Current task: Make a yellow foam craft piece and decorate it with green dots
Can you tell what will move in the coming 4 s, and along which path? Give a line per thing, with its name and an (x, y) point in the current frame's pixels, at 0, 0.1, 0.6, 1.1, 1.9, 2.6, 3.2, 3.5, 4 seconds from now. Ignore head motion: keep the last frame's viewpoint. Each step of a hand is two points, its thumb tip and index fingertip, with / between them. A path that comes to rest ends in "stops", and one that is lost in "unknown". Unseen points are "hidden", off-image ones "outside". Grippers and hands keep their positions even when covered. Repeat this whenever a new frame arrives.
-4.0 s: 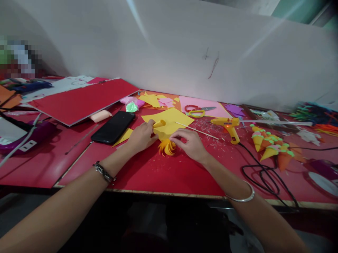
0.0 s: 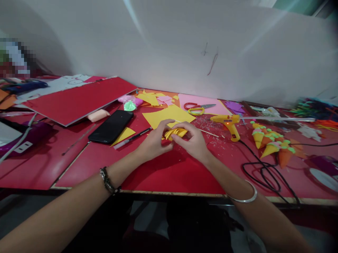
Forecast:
left hand: (173, 142)/(175, 123) (175, 140)/(175, 124) (175, 137)/(175, 127) (176, 141)/(178, 129) (174, 143)/(181, 136) (173, 136)/(176, 130) (172, 136)/(175, 130) (170, 134)/(172, 125) (161, 136)/(161, 132)
right hand: (173, 136)/(172, 130) (175, 133)/(174, 127) (179, 127)/(176, 125) (177, 129)/(174, 130) (177, 129)/(174, 132) (176, 132)/(175, 128) (177, 133)/(176, 129) (179, 131)/(177, 127) (183, 127)/(181, 124)

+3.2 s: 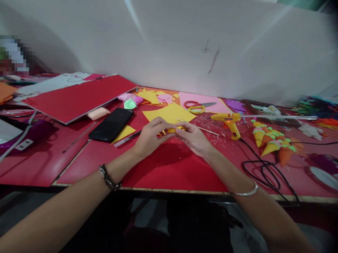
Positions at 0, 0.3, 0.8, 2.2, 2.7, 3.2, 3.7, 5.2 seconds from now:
left hand: (173, 134)/(176, 128) (171, 132)/(173, 123) (162, 134)/(161, 130) (167, 138)/(165, 137) (165, 139)/(165, 137) (164, 139)/(165, 134) (165, 139)/(164, 132) (168, 139)/(165, 133)
right hand: (177, 131)/(176, 127) (179, 129)/(178, 125) (183, 125)/(182, 122) (178, 128)/(178, 126) (177, 129)/(176, 128) (177, 129)/(176, 129) (177, 129)/(177, 129) (176, 130)/(172, 126)

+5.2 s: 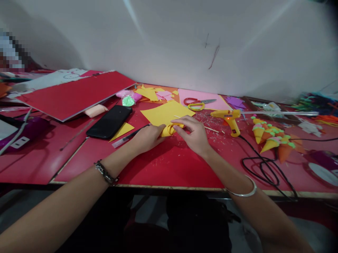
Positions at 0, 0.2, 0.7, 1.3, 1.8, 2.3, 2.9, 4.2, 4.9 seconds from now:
rolled yellow foam cone: (169, 130) (169, 130) (170, 130) (167, 130) (165, 131) (166, 126) (160, 117) (159, 115) (156, 113)
left hand: (167, 136)/(164, 131) (169, 136)/(165, 132) (170, 137)/(165, 135) (169, 135)/(165, 134) (170, 137)/(170, 135) (179, 139)/(174, 146) (174, 129)/(173, 134) (173, 127)/(171, 136) (171, 125)/(169, 131)
right hand: (175, 127)/(171, 123) (175, 127)/(170, 122) (179, 123)/(167, 118) (183, 123)/(171, 112) (170, 142)/(164, 121) (169, 137)/(163, 131) (175, 128)/(168, 116) (175, 129)/(173, 124) (176, 125)/(177, 130)

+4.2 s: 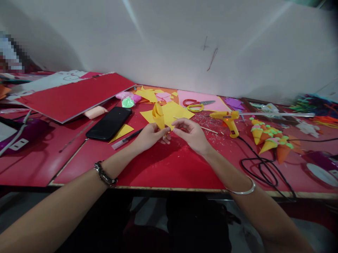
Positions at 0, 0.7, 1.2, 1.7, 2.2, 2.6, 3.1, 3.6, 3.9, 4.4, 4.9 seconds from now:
rolled yellow foam cone: (159, 117) (156, 114) (156, 115) (156, 115) (158, 116) (161, 121) (168, 135) (173, 131) (171, 138) (170, 137) (169, 133)
left hand: (172, 129)/(170, 137) (170, 126)/(169, 133) (170, 126)/(169, 133) (170, 127)/(169, 134) (171, 127)/(170, 134) (170, 132)/(171, 131) (166, 137)/(173, 127) (172, 140)/(172, 131) (169, 140)/(173, 129) (167, 138)/(172, 128) (168, 136)/(171, 127)
right hand: (174, 130)/(173, 126) (175, 126)/(177, 131) (173, 130)/(177, 129) (176, 124)/(178, 129) (174, 128)/(175, 131) (176, 125)/(180, 128) (175, 127)/(177, 129) (176, 126)/(179, 129) (177, 125)/(178, 129) (176, 127)/(177, 128) (184, 120)/(183, 130)

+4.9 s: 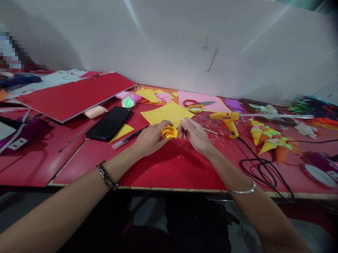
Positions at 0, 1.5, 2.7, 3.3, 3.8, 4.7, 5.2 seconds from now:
rolled yellow foam cone: (169, 133) (172, 132) (172, 134) (177, 128) (167, 141) (159, 121) (169, 127)
left hand: (168, 136)/(171, 127) (168, 137)/(166, 130) (174, 140)/(176, 137) (173, 138)/(173, 137) (173, 142)/(176, 138) (173, 133)/(171, 137) (176, 142)/(173, 144)
right hand: (184, 121)/(183, 131) (180, 124)/(172, 117) (177, 130)/(169, 124) (171, 136)/(174, 129) (165, 150)/(160, 135) (174, 131)/(172, 132) (174, 129)/(169, 119)

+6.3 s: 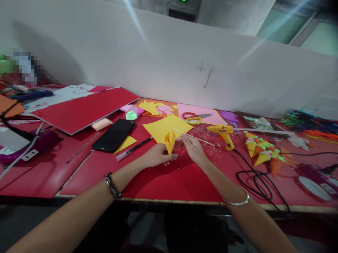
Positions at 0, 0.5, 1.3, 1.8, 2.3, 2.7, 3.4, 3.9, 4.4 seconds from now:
rolled yellow foam cone: (170, 141) (171, 143) (176, 150) (174, 151) (175, 149) (172, 144) stops
clear bag of green clay: (132, 115) (132, 115) (132, 115) (132, 113) (141, 101) (162, 142) (157, 145) stops
left hand: (178, 156)/(174, 159) (177, 157)/(174, 160) (135, 113)/(133, 125) (137, 116)/(127, 112) (142, 105)/(143, 106) (156, 145)/(162, 144) (159, 138)/(160, 137) (158, 138)/(150, 145) (157, 137)/(149, 146)
right hand: (179, 137)/(173, 144) (171, 152)/(166, 145) (176, 158)/(179, 162) (175, 158)/(179, 154) (175, 157)/(179, 154) (182, 148)/(177, 143) (173, 152)/(171, 147) (166, 155)/(162, 151) (157, 159)/(158, 145)

